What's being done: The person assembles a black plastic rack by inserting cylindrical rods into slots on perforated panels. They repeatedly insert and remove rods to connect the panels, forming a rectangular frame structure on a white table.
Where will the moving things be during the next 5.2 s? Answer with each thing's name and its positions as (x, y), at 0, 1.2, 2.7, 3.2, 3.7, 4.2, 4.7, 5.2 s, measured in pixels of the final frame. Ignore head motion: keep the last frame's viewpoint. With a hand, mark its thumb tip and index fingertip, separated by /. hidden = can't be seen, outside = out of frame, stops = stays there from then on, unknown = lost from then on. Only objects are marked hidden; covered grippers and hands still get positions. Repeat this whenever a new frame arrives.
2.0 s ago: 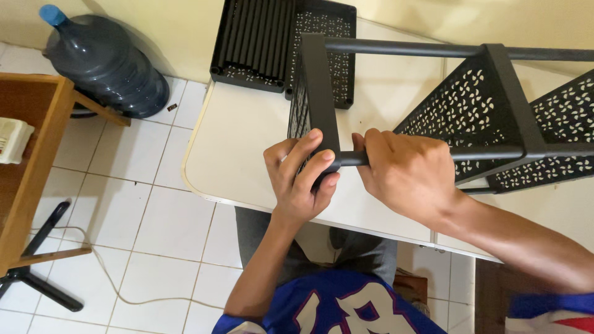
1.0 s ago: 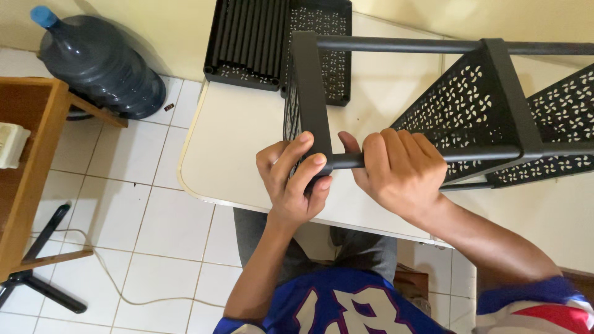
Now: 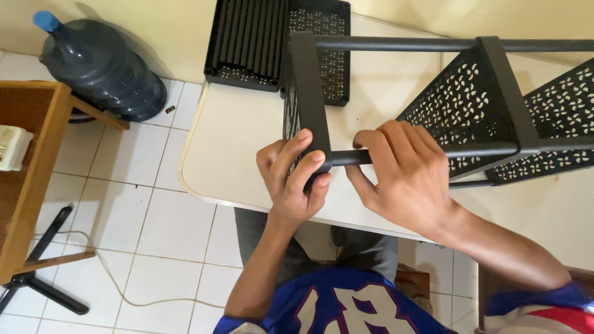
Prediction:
right hand: (351, 158)/(363, 144) (348, 159)/(360, 150) (345, 135)/(367, 149) (345, 146)/(371, 164) (352, 155)/(363, 145) (356, 133)/(384, 161) (356, 157)/(381, 168) (353, 139)/(374, 147)

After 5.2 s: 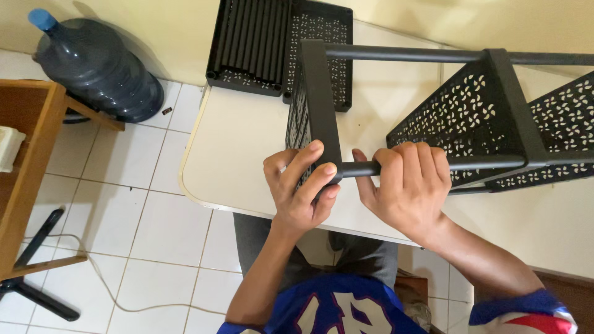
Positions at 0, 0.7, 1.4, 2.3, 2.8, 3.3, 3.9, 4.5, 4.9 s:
right hand: (359, 147)/(381, 156) (358, 152)/(390, 173) (367, 138)/(387, 169) (354, 155)/(375, 154) (356, 155)/(385, 170) (350, 162)/(377, 169) (368, 138)/(388, 169) (356, 166)/(382, 173) (358, 152)/(376, 153)

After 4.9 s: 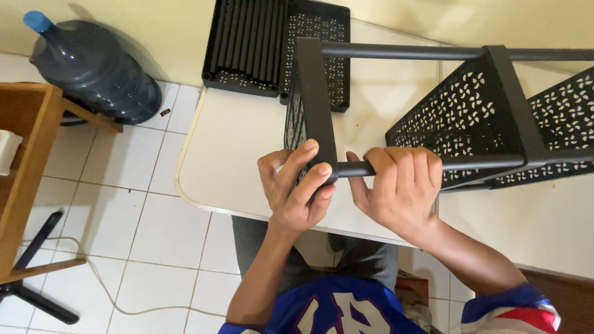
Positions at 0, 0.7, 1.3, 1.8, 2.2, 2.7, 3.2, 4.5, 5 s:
left hand: (334, 182)/(327, 163) (336, 181)/(330, 164) (334, 181)/(327, 162) (333, 181)/(328, 164) (336, 180)/(333, 164) (334, 179)/(333, 165) (334, 180)/(332, 166) (325, 174)/(322, 156) (313, 163)/(321, 142)
right hand: (354, 150)/(371, 151) (361, 158)/(377, 167) (359, 163)/(381, 172) (355, 141)/(380, 165) (353, 147)/(382, 165) (356, 159)/(380, 167) (358, 162)/(382, 170) (354, 170)/(382, 178) (348, 171)/(370, 172)

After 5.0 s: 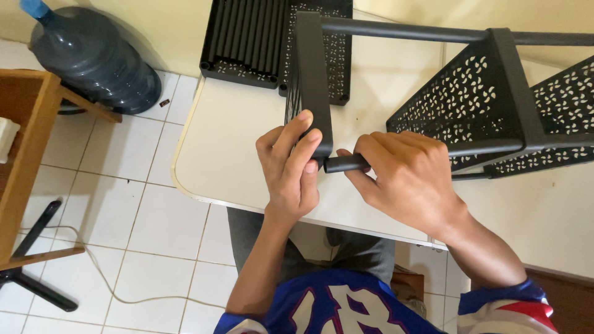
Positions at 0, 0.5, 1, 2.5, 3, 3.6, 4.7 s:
black plastic rack with perforated panels: (465, 96) (469, 95) (469, 122) (450, 125) stops
black cylindrical rod: (423, 154) (420, 152) (386, 165) (384, 180) (380, 184) (363, 186) (377, 186)
left hand: (310, 152)/(317, 130) (307, 168)/(318, 148) (396, 184)/(418, 161) (423, 179)/(425, 161) (430, 150)/(413, 169) (411, 188)/(404, 183) (432, 190)/(423, 172)
right hand: (345, 160)/(368, 161) (385, 164)/(391, 142) (459, 177)/(501, 153) (443, 180)/(480, 158) stops

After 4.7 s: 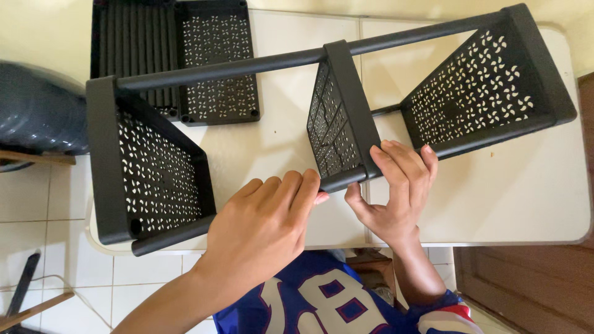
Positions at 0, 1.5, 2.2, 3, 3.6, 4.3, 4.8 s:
black cylindrical rod: (251, 211) (255, 211) (263, 212) (259, 209) stops
left hand: (316, 200)/(303, 182) (295, 197)/(304, 170) (314, 196)/(305, 175) (299, 197)/(304, 180) (307, 198)/(299, 174) (291, 199)/(299, 179) (304, 199)/(299, 172)

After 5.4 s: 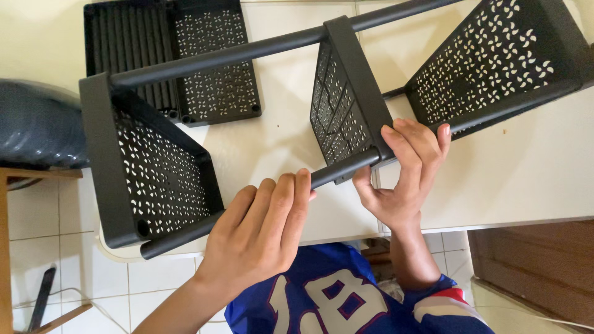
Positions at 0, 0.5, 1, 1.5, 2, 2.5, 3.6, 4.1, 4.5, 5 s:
black plastic rack with perforated panels: (347, 96) (347, 97) (348, 97) (346, 104) (330, 113) (324, 113) stops
black cylindrical rod: (262, 202) (266, 202) (266, 202) (268, 201) (287, 168) (294, 155) (290, 177) (271, 204) (294, 214) (303, 207)
left hand: (305, 192)/(296, 168) (290, 198)/(300, 168) (305, 195)/(291, 167) (298, 197)/(284, 178) (289, 178)/(287, 159) (294, 164)/(294, 143) (266, 175)/(257, 155) (204, 228)/(187, 217) (219, 248)/(211, 235) (244, 251)/(240, 238)
right hand: (366, 157)/(389, 132) (366, 157)/(389, 131) (365, 157)/(387, 131) (366, 156)/(388, 126) (368, 158)/(399, 124) (339, 192)/(349, 171) (314, 223)/(313, 208) (351, 202)/(352, 184) (374, 192)/(381, 172) (364, 177)/(371, 151)

